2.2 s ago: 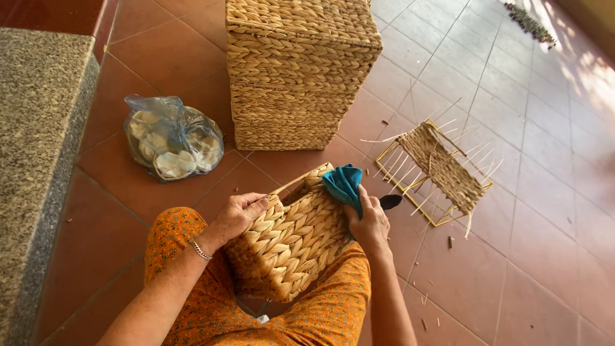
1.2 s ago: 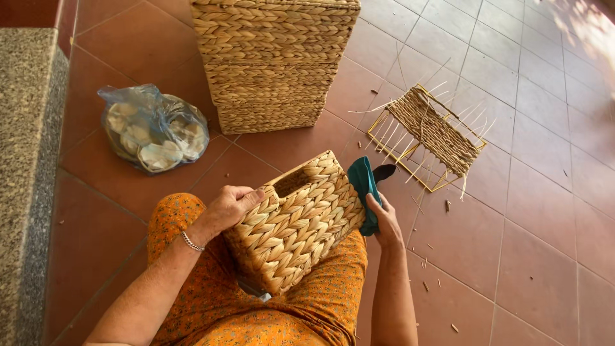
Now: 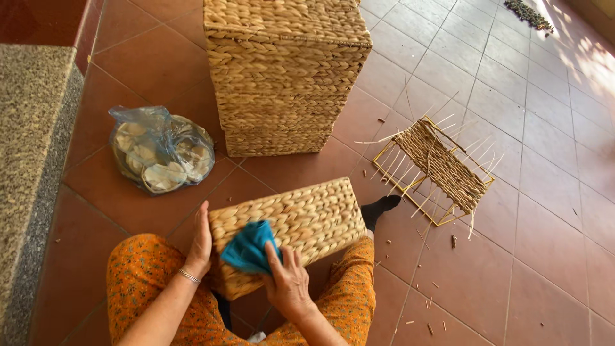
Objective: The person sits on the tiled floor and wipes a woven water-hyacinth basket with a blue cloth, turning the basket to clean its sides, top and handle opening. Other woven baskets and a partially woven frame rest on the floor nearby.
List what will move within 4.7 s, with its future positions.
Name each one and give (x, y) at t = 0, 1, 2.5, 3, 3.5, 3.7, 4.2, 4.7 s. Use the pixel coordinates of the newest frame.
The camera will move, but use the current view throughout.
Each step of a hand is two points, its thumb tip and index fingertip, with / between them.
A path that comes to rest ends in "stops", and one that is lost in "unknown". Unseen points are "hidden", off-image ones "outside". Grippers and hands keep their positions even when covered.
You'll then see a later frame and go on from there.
small woven basket with handle openings: (286, 234) (274, 230) (308, 241) (315, 235) (307, 247) (311, 244) (315, 244) (315, 237)
blue cloth: (250, 247) (250, 227) (355, 201) (256, 261) (385, 218) (307, 235) (352, 232) (249, 282)
left hand: (205, 200)/(209, 191) (208, 204)/(194, 200) (250, 225)/(254, 224) (250, 220)/(255, 222) (250, 244)/(253, 245) (242, 236)/(244, 237) (245, 239)/(247, 240) (240, 235)/(242, 235)
right hand: (271, 272)/(273, 240) (272, 246)/(267, 221) (359, 215)/(366, 200) (283, 277)/(279, 252) (374, 233)/(394, 217) (320, 262)/(322, 240) (362, 253)/(368, 233) (273, 299)/(271, 275)

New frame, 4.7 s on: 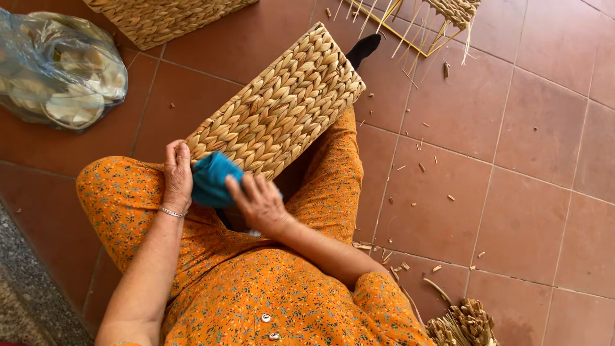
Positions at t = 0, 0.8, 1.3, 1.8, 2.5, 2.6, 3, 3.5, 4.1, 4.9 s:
small woven basket with handle openings: (274, 108) (276, 130) (281, 136) (280, 138) (280, 136) (276, 136) (279, 113) (311, 79) (302, 131) (301, 128)
blue cloth: (215, 180) (366, 73) (374, 75) (388, 28) (359, 70) (358, 73) (364, 45) (257, 140) (352, 42) (384, 49)
left hand: (183, 135)/(189, 134) (212, 156)/(204, 150) (241, 161)/(225, 149) (238, 162)/(222, 150) (251, 136)/(242, 125) (257, 123)/(250, 117) (230, 98)/(229, 102) (198, 104)/(210, 92) (256, 130)/(260, 123) (273, 111)/(274, 106)
right hand: (250, 186)/(234, 166) (356, 88)/(378, 66) (369, 85)/(397, 57) (382, 38)/(433, 4) (357, 76)/(360, 59) (354, 80)/(359, 63) (366, 74)/(377, 48) (281, 178)/(289, 132) (356, 82)/(372, 51) (369, 84)/(400, 59)

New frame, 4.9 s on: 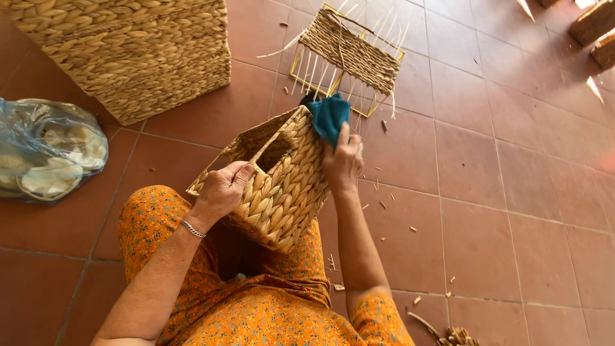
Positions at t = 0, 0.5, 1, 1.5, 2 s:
small woven basket with handle openings: (271, 180) (268, 176) (276, 159) (263, 175) (262, 175)
blue cloth: (329, 116) (291, 132) (236, 198) (298, 124) (303, 122)
left hand: (247, 167)/(247, 164) (239, 158)/(235, 171) (229, 150)/(224, 165) (232, 156)/(229, 170) (234, 158)/(228, 176)
right hand: (322, 141)/(341, 122) (305, 155)/(315, 133) (255, 223)/(257, 195) (295, 152)/(311, 130) (308, 145)/(319, 123)

